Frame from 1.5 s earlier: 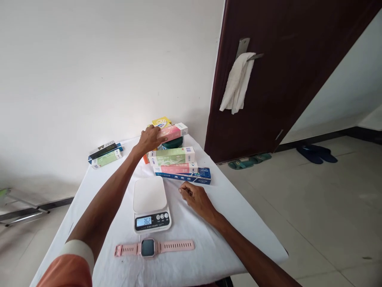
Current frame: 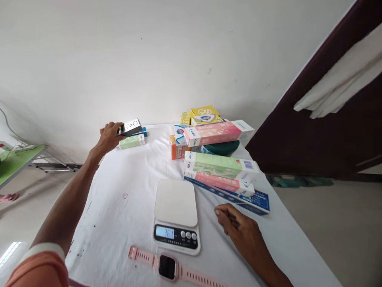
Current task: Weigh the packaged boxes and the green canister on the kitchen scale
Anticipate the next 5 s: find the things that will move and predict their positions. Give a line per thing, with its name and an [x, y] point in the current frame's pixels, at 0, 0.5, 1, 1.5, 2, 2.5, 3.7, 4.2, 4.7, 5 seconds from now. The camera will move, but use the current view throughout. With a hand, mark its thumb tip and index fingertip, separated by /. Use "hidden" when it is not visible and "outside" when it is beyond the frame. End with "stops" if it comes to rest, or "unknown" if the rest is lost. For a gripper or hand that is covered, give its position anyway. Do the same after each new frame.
black and white R&O box: [127, 129] [177, 199] [173, 196] [173, 196] [175, 197] [231, 223] [241, 216] stops
light green and white toothpaste box: [131, 142] [131, 142] [131, 142] [131, 142] [131, 142] [131, 142] [131, 142] [131, 143] [126, 161] [124, 163]
blue toothpaste box with white lettering: [133, 134] [133, 134] [133, 134] [133, 134] [133, 134] [133, 134] [133, 134] [132, 133] [126, 150] [124, 153]
left hand: [125, 137]/[126, 128] [170, 204]/[179, 191] [133, 179]/[135, 172] [151, 190]/[151, 178] [168, 204]/[172, 188] [215, 228]/[223, 209] [134, 148]/[130, 129] [134, 151]/[128, 136] [129, 168]/[129, 149] [128, 169]/[127, 157]
right hand: [216, 210]/[218, 218] [218, 215]/[218, 221] [217, 216]/[218, 222] [217, 216]/[218, 222] [222, 239]/[213, 222] outside unknown

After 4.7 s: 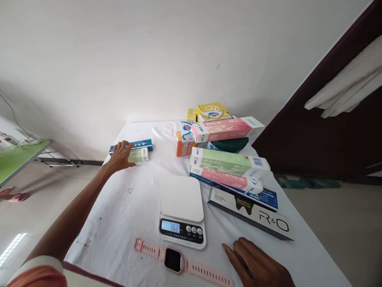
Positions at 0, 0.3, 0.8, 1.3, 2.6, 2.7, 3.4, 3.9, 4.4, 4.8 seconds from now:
light green and white toothpaste box: [131, 156] [130, 159] [134, 158] [128, 172] [185, 195] [189, 198] [266, 207] [259, 209] stops
blue toothpaste box with white lettering: [131, 146] [129, 149] [132, 146] [131, 147] [131, 147] [131, 147] [131, 147] [131, 147] [133, 145] [127, 167]
left hand: [134, 164]/[134, 145] [133, 165]/[132, 153] [136, 161]/[131, 150] [127, 175]/[130, 162] [173, 201]/[180, 185] [177, 201]/[184, 187] [239, 208]/[257, 194] [143, 160]/[143, 148] [134, 153]/[132, 143] [128, 177]/[124, 163]
right hand: [232, 249]/[230, 252] [222, 245]/[232, 259] [219, 239]/[226, 252] [221, 238]/[228, 254] [222, 238]/[228, 253] [221, 238]/[227, 252] [222, 236]/[225, 247] [218, 242]/[228, 256] [223, 246]/[234, 262] [228, 244]/[236, 260]

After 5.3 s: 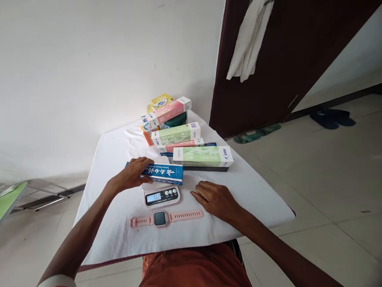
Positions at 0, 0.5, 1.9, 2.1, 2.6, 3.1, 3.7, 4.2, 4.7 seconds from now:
pink and white toothpaste box: [168, 112] [168, 112] [168, 112] [168, 112] [168, 112] [168, 113] [151, 119] [150, 182] [150, 179]
blue toothpaste box with white lettering: [155, 172] [152, 174] [153, 174] [173, 160] [200, 148] [196, 149] stops
left hand: [150, 179]/[155, 167] [118, 175]/[113, 165] [148, 179]/[151, 166] [162, 170]/[162, 154] [190, 157]/[189, 141] [165, 123]/[159, 110] [147, 133]/[139, 123] [142, 190]/[141, 176] [130, 180]/[126, 163]

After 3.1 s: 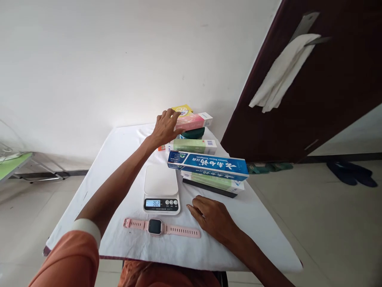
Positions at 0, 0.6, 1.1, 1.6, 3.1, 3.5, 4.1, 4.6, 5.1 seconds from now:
pink and white toothpaste box: [188, 122] [172, 124] [156, 184] [157, 182] [121, 151] [124, 137] stops
blue toothpaste box with white lettering: [208, 165] [208, 165] [208, 165] [208, 165] [208, 165] [208, 165] [212, 164] [207, 164] [154, 179]
left hand: [183, 131]/[181, 117] [164, 137]/[159, 125] [145, 190]/[147, 176] [137, 177]/[136, 160] [121, 156]/[120, 149] [124, 140]/[124, 136] [189, 164]/[190, 151] [196, 171]/[198, 157] [150, 186]/[154, 173]

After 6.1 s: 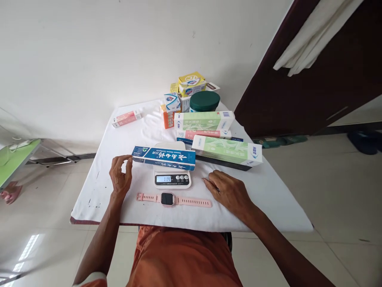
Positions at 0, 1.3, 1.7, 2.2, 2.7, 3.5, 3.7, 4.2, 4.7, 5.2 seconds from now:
blue toothpaste box with white lettering: [164, 158] [122, 128] [123, 121] stops
light green and white toothpaste box: [204, 121] [204, 121] [204, 121] [204, 121] [199, 118] [165, 151] [163, 153] [163, 153] [163, 153] [166, 153]
left hand: [130, 159]/[133, 157] [125, 133]/[123, 126] [124, 126]/[124, 118] [169, 116]/[169, 103] [189, 120]/[190, 113] [157, 155]/[159, 146] [150, 156]/[149, 138] [127, 163]/[127, 157] [144, 160]/[139, 147] [157, 156]/[161, 148]

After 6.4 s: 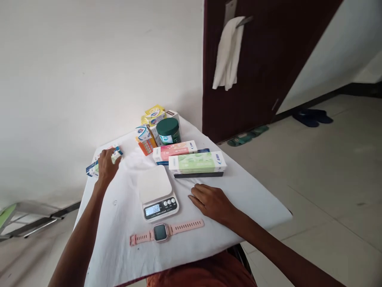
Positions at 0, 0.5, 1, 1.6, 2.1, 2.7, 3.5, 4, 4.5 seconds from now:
light green and white toothpaste box: [197, 163] [199, 163] [189, 159] [150, 186] [148, 189] [148, 189] [106, 158] [106, 149] [106, 149]
left hand: [121, 156]/[118, 150] [197, 172]/[194, 155] [180, 175]/[175, 155] [146, 198]/[144, 177] [112, 192]/[115, 187] [130, 194]/[126, 183] [108, 167]/[104, 157] [107, 152]/[104, 146] [107, 150]/[103, 140]
right hand: [191, 192]/[196, 199] [192, 192]/[194, 198] [189, 196]/[196, 201] [189, 195]/[199, 204] stops

